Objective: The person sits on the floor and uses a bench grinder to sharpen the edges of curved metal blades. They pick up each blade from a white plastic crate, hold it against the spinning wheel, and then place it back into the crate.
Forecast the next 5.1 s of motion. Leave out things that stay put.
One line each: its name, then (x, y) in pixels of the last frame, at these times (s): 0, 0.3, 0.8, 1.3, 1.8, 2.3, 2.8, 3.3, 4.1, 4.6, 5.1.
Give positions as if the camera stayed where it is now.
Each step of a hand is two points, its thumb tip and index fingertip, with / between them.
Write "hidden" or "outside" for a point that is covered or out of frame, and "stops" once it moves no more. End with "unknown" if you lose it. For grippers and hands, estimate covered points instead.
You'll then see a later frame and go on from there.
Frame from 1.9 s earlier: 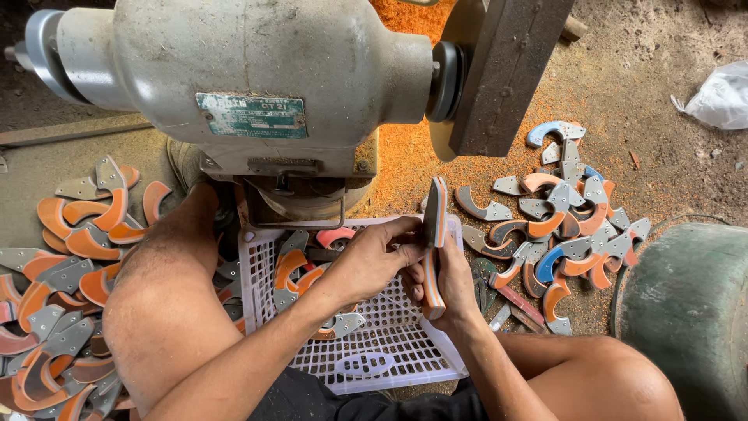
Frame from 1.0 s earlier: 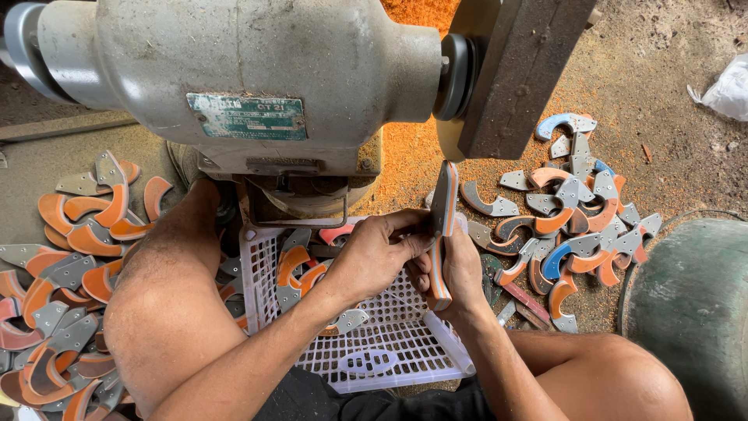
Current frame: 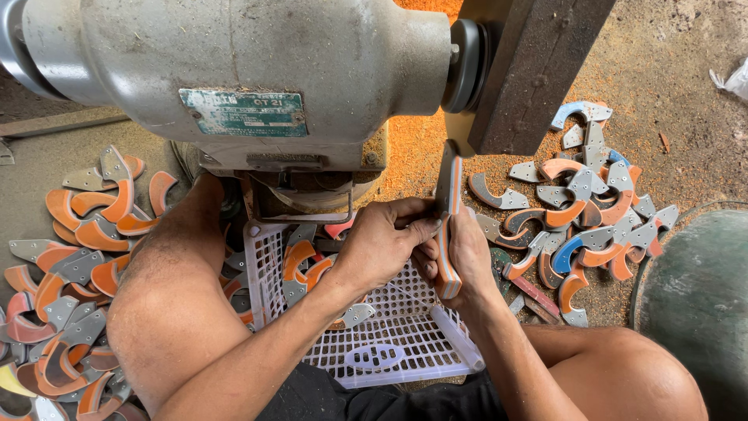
orange-handled curved blade piece: (449, 218) (448, 215) (449, 211) (450, 206) (451, 204) (452, 201) (452, 197) (454, 191) (456, 187) stops
left hand: (436, 222)/(444, 213) (436, 218)/(445, 212) (438, 214)/(443, 209) (438, 211)/(444, 209) (440, 207)/(444, 204) (440, 205)/(443, 200) (439, 197)/(442, 204) (440, 192)/(447, 197) (441, 186)/(450, 190) (439, 181)/(449, 191) (440, 180)/(449, 187)
right hand: (454, 194)/(434, 219) (454, 191)/(435, 216) (455, 187)/(434, 218) (458, 182)/(436, 220) (457, 181)/(436, 215) (457, 178)/(438, 207) (457, 177)/(438, 206) (453, 177)/(444, 212) (463, 165)/(443, 200) (461, 168)/(442, 198) (456, 165)/(439, 188)

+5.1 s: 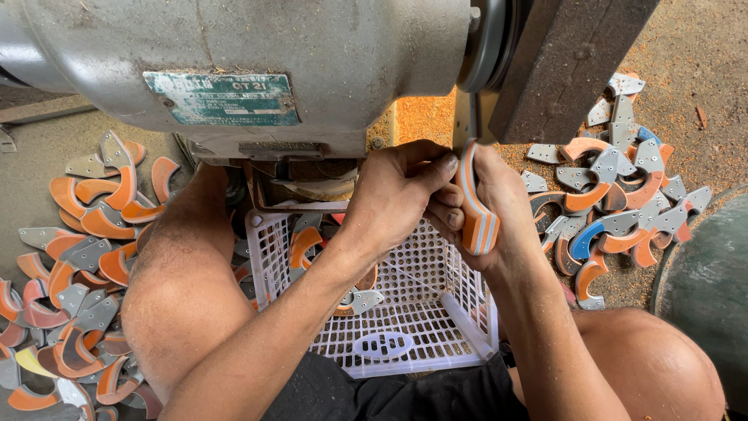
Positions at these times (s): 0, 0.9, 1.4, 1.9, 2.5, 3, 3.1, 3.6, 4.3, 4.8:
orange-handled curved blade piece: (469, 164) (473, 161) (473, 155) (435, 194) (462, 211) (464, 202) (465, 201) (470, 160) (471, 150) (411, 222)
left hand: (449, 161)/(460, 169) (454, 151)/(465, 159) (454, 144)/(463, 158) (448, 218)/(423, 169) (473, 263)/(458, 240) (471, 247)/(454, 228) (471, 247)/(456, 229) (473, 188)/(463, 207) (477, 171)/(456, 202) (431, 215)/(410, 183)
right hand: (468, 144)/(449, 169) (477, 126)/(458, 164) (470, 128)/(458, 160) (417, 230)/(435, 206) (436, 245)/(430, 260) (436, 235)/(427, 246) (436, 233)/(427, 246) (442, 189)/(437, 212) (444, 176)/(436, 195) (383, 260)/(394, 247)

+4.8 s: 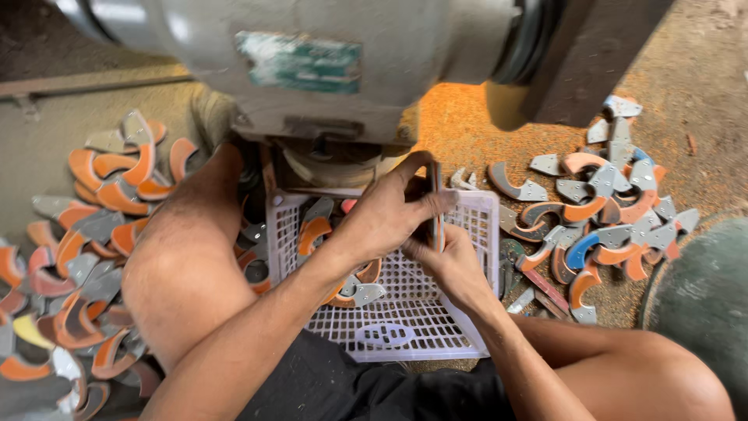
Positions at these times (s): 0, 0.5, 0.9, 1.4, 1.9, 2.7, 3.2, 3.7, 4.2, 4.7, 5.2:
orange-handled curved blade piece: (435, 207) (55, 219) hidden hidden hidden hidden hidden hidden hidden hidden hidden
red-handled curved blade piece: (348, 206) (355, 208) (360, 211) (408, 268) (472, 244) (498, 204) (499, 203) (499, 199) (498, 195) (500, 191) (502, 186)
left hand: (462, 194)/(439, 169) (75, 229)/(45, 209) (70, 228)/(27, 203) (388, 244)/(368, 240) (477, 195)/(472, 207) (497, 216)/(502, 234) (496, 216)/(497, 243) (495, 214)/(495, 239) (496, 208)/(497, 233) (495, 204)/(493, 233) (500, 200)/(495, 233)
right hand: (403, 244)/(412, 235) (362, 224)/(369, 210) (372, 204)/(374, 200) (403, 283)/(421, 258) (440, 266)/(454, 287) (471, 224)/(474, 252) (470, 225)/(471, 253) (469, 222)/(473, 251) (469, 217)/(471, 247) (470, 216)/(474, 246) (473, 210)/(473, 240)

